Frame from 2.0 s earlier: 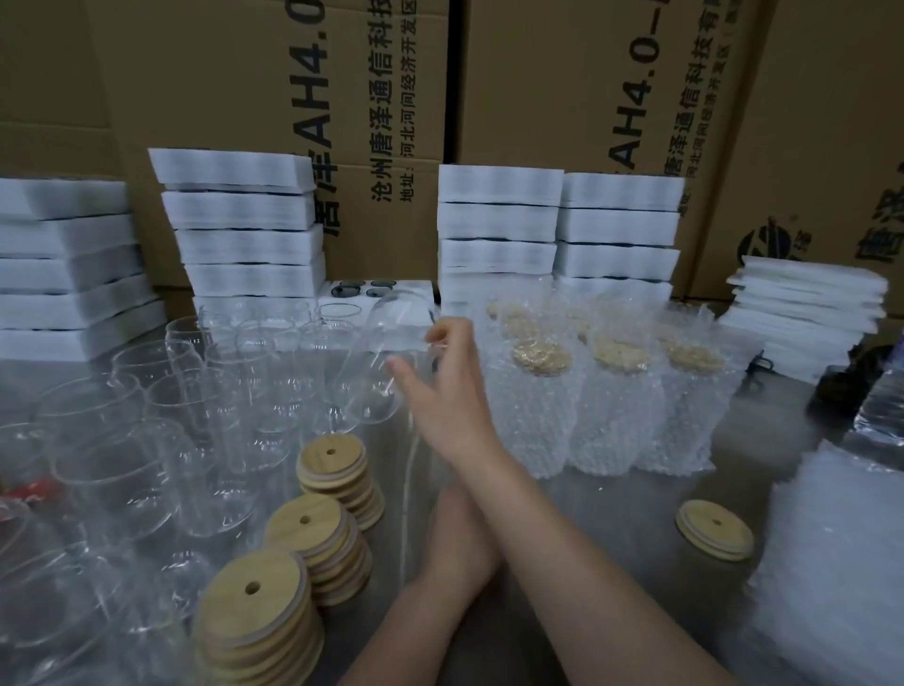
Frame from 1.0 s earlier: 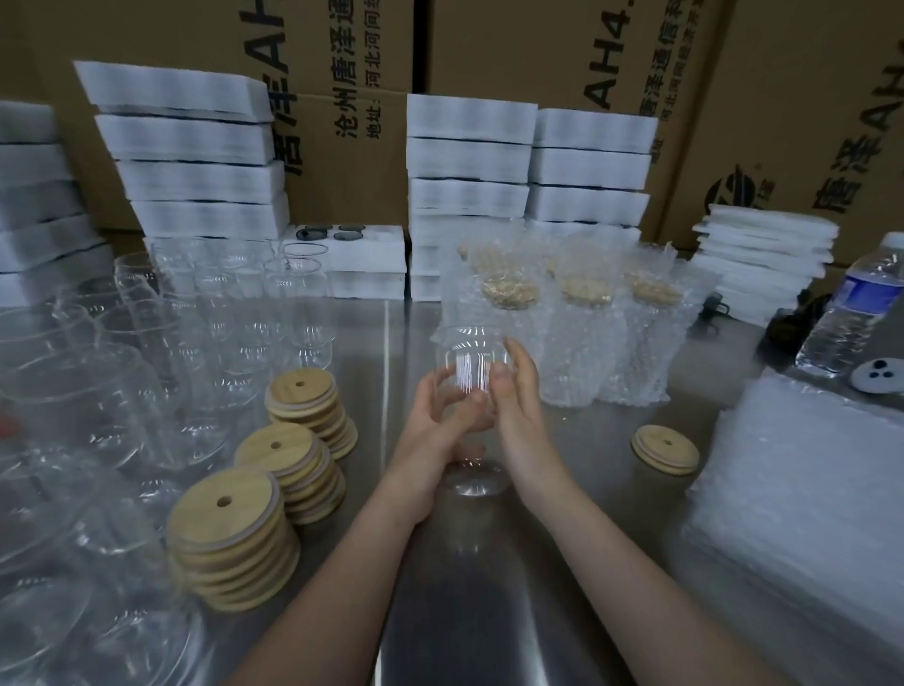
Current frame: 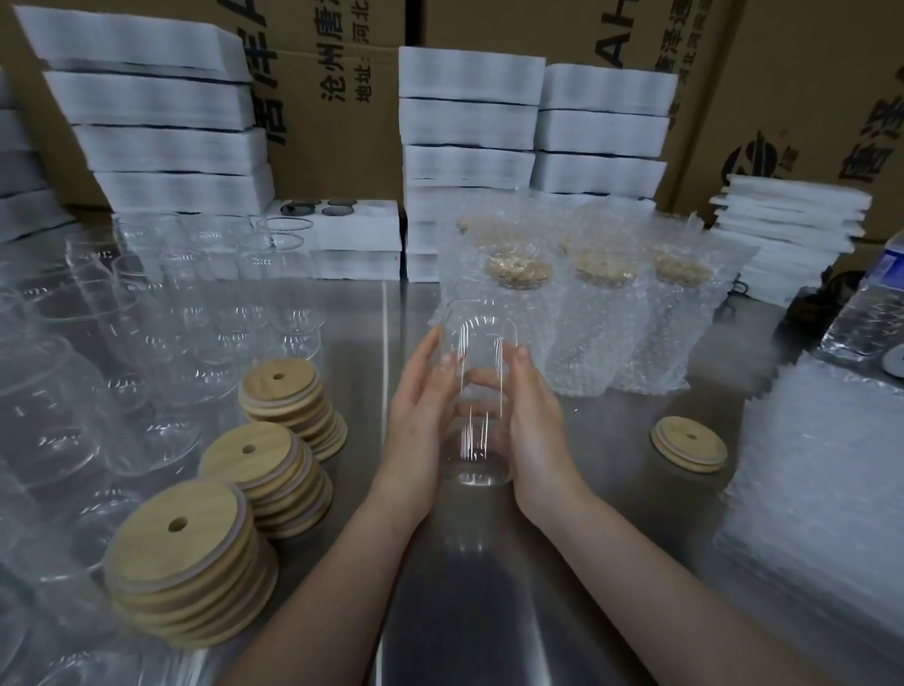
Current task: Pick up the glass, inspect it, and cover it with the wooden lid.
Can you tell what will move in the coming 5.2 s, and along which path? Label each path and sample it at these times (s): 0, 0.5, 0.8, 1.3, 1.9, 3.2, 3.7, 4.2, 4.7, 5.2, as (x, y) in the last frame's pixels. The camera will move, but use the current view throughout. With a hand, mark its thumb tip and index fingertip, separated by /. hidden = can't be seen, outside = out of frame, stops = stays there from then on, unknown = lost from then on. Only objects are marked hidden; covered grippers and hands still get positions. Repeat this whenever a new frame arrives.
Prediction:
clear drinking glass: (476, 392) (469, 393) (469, 387) (476, 387) (475, 383) (473, 376) (489, 393) (497, 379) (494, 385) (485, 365)
left hand: (463, 358)/(452, 328) (488, 385)/(454, 332) (462, 369)/(451, 361) (510, 393)/(460, 339) (457, 353)/(493, 352) (413, 345)/(463, 338) (506, 383)/(470, 328) (529, 431)/(482, 321) (531, 427)/(482, 332) (522, 410)/(449, 316)
right hand: (509, 346)/(474, 349) (513, 348)/(486, 336) (515, 341)/(458, 353) (517, 346)/(491, 342) (521, 348)/(464, 356) (512, 348)/(480, 348) (530, 325)/(513, 304) (512, 344)/(532, 319) (539, 327)/(535, 334) (535, 334)/(510, 291)

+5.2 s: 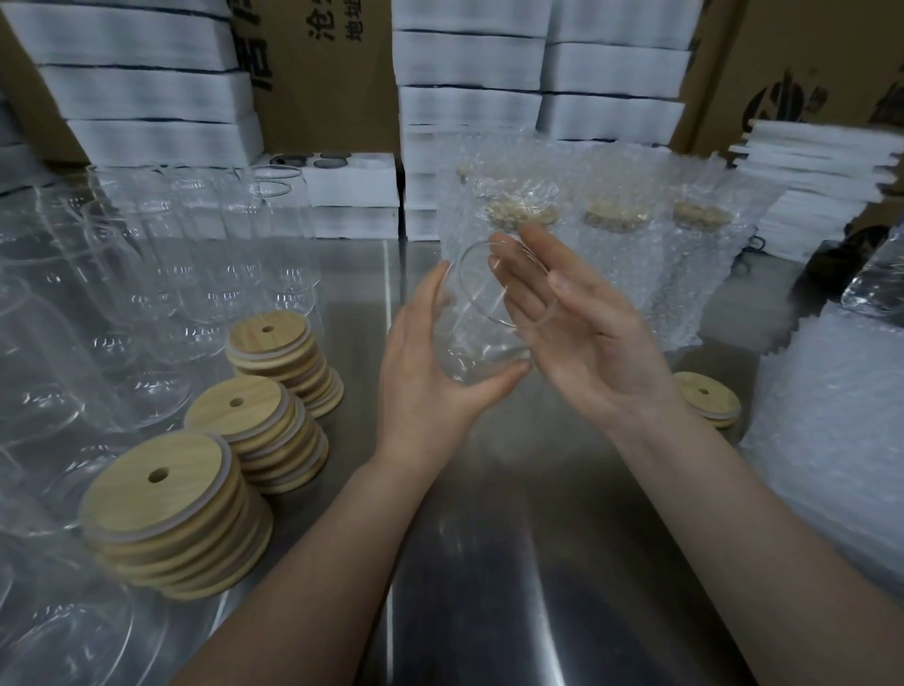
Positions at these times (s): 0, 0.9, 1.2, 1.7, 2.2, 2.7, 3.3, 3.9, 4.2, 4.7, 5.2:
clear drinking glass: (487, 314) (440, 308) (418, 323) (433, 331) (432, 337) (449, 336) (459, 339) (424, 319) (416, 317) (433, 321) (419, 302)
left hand: (527, 362)/(448, 263) (496, 322)/(405, 279) (374, 287)/(433, 297) (429, 295)/(486, 313) (390, 292)/(474, 317) (404, 295)/(492, 316) (413, 299)/(505, 318) (373, 288)/(435, 307) (386, 292)/(395, 294) (464, 312)/(379, 264) (452, 321)/(371, 280)
right hand: (542, 277)/(514, 231) (513, 296)/(518, 254) (430, 403)/(438, 313) (452, 341)/(452, 293) (468, 374)/(454, 299) (422, 406)/(468, 299) (502, 305)/(486, 298) (470, 327)/(472, 301) (440, 369)/(455, 303) (615, 351)/(641, 346) (639, 386)/(647, 362)

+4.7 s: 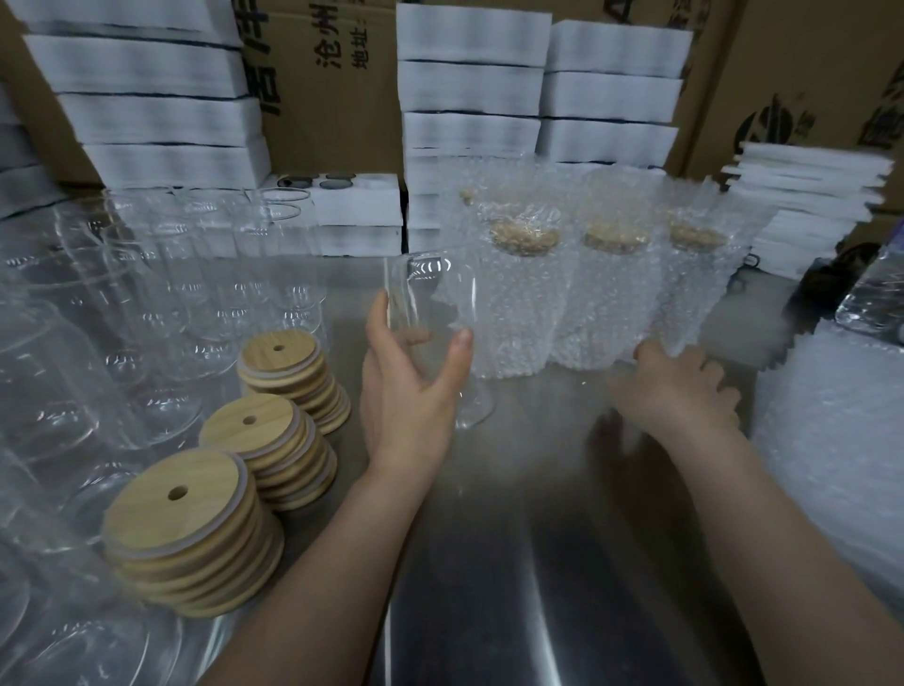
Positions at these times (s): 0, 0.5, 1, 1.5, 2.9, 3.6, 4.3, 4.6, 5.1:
clear drinking glass: (439, 339) (425, 321) (410, 323) stops
round wooden lid: hidden hidden hidden (543, 363) (519, 360) (517, 384) (507, 399) (513, 393) (515, 387)
left hand: (470, 332)/(387, 285) (458, 339)/(379, 299) (442, 339)/(347, 287) (531, 373)/(524, 302) (506, 367)/(501, 352) (540, 389)/(512, 331) (530, 377)/(512, 356) (492, 359)/(507, 337) (537, 423)/(515, 348)
right hand: (616, 368)/(640, 363) (640, 402)/(647, 379) (554, 337)/(544, 349) (549, 320)/(490, 337) (543, 318)/(490, 347) (547, 334)/(477, 362) (526, 337)/(456, 399) (532, 338)/(464, 380) (540, 335)/(470, 370)

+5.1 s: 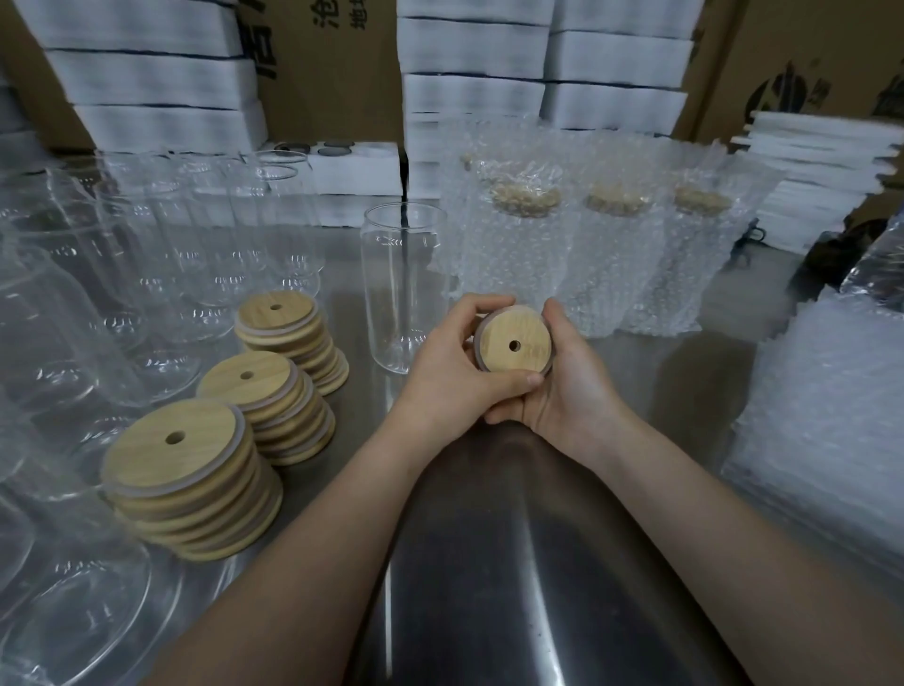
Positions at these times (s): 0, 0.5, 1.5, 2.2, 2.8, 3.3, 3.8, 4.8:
clear drinking glass: (404, 289) (404, 289) (404, 289) (408, 286) (478, 291) (486, 315) stops
round wooden lid: (513, 345) (500, 354) (542, 327) (551, 328) (581, 300) (561, 300) (558, 300) (549, 299)
left hand: (535, 384)/(514, 308) (517, 319)/(506, 324) (449, 301)/(367, 236) (454, 324)/(362, 273) (454, 348)/(425, 254) (439, 367)/(466, 269) (445, 367)/(465, 272) (440, 371)/(464, 272)
right hand: (539, 298)/(468, 333) (521, 298)/(448, 353) (561, 284)/(509, 287) (561, 283)/(543, 309) (579, 258)/(577, 254) (542, 278)/(544, 253) (537, 282)/(533, 255) (524, 282)/(514, 258)

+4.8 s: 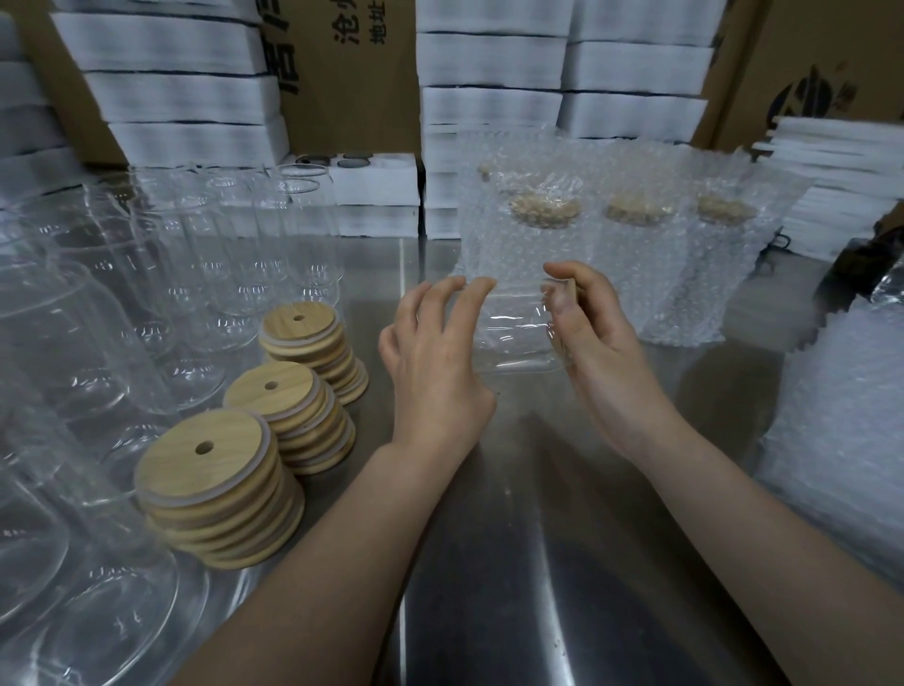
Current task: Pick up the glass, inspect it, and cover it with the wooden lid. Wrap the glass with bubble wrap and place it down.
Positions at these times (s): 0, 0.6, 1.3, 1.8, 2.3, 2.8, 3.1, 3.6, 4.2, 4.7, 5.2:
clear drinking glass: (500, 325) (496, 330) (448, 301) (431, 295) (433, 296) (431, 295) (416, 297) stops
round wooden lid: (571, 311) (513, 270) (458, 232) (432, 228) (434, 228) (432, 229) (415, 224) stops
bubble wrap bag: (847, 413) (847, 413) hidden hidden (805, 375) (803, 395) (804, 398) (779, 371) (612, 370) (585, 365) (582, 371)
left hand: (458, 382)/(484, 283) (458, 383)/(486, 284) (480, 341)/(394, 278) (474, 335)/(383, 282) (474, 334)/(383, 281) (474, 334)/(370, 271) (454, 336)/(350, 270) (468, 320)/(421, 235) (546, 352)/(535, 311) (519, 337)/(491, 314) (489, 356)/(491, 341)
right hand: (545, 294)/(534, 270) (554, 290)/(542, 258) (689, 333)/(717, 304) unknown

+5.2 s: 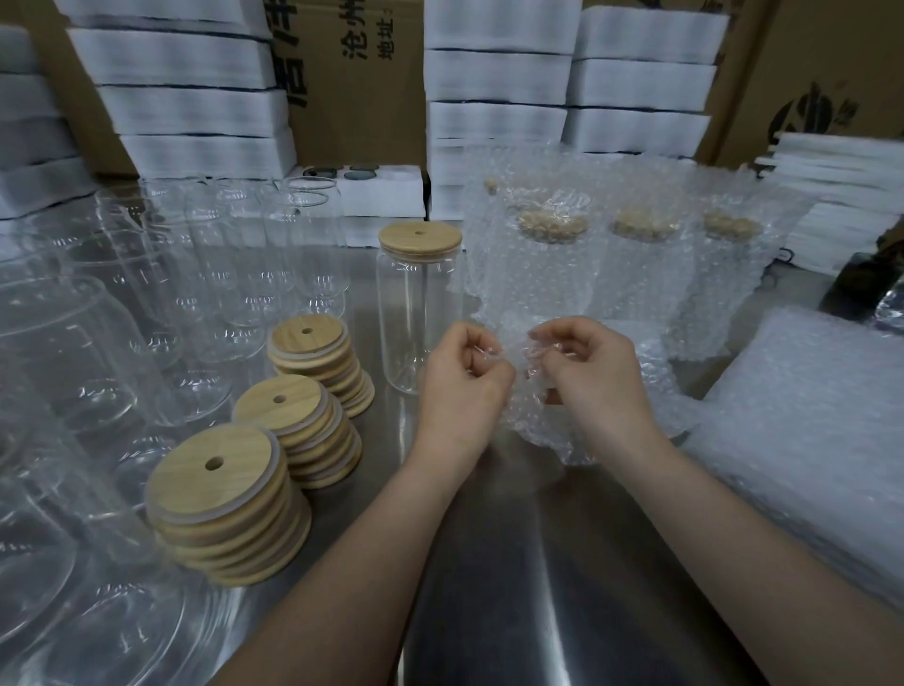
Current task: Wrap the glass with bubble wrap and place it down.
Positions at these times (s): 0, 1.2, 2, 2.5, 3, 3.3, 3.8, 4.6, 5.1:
clear drinking glass: (421, 313) (421, 313) (421, 313) (419, 306) (524, 284) (560, 282) (561, 297) (578, 288) (574, 289)
round wooden lid: (420, 239) (420, 239) (420, 239) (419, 236) (612, 226) (641, 209) (616, 213) (637, 210) (633, 212)
bubble wrap bag: (593, 389) (583, 383) (589, 393) (597, 389) (583, 393) (587, 392) (576, 386) (567, 373) (564, 380)
left hand: (497, 370)/(499, 356) (539, 351)/(530, 364) (532, 376)/(518, 337) (522, 421)/(490, 354) (554, 389)/(512, 331) (536, 399)/(513, 329) (474, 393)/(488, 321) (554, 381)/(490, 308) (555, 344)/(500, 305)
right hand: (546, 354)/(530, 336) (582, 338)/(553, 311) (531, 280)/(522, 216) (384, 299)/(424, 219) (580, 235)/(580, 237) (587, 240)/(633, 208) (568, 271)/(617, 187) (571, 256)/(646, 205) (574, 252)/(642, 205)

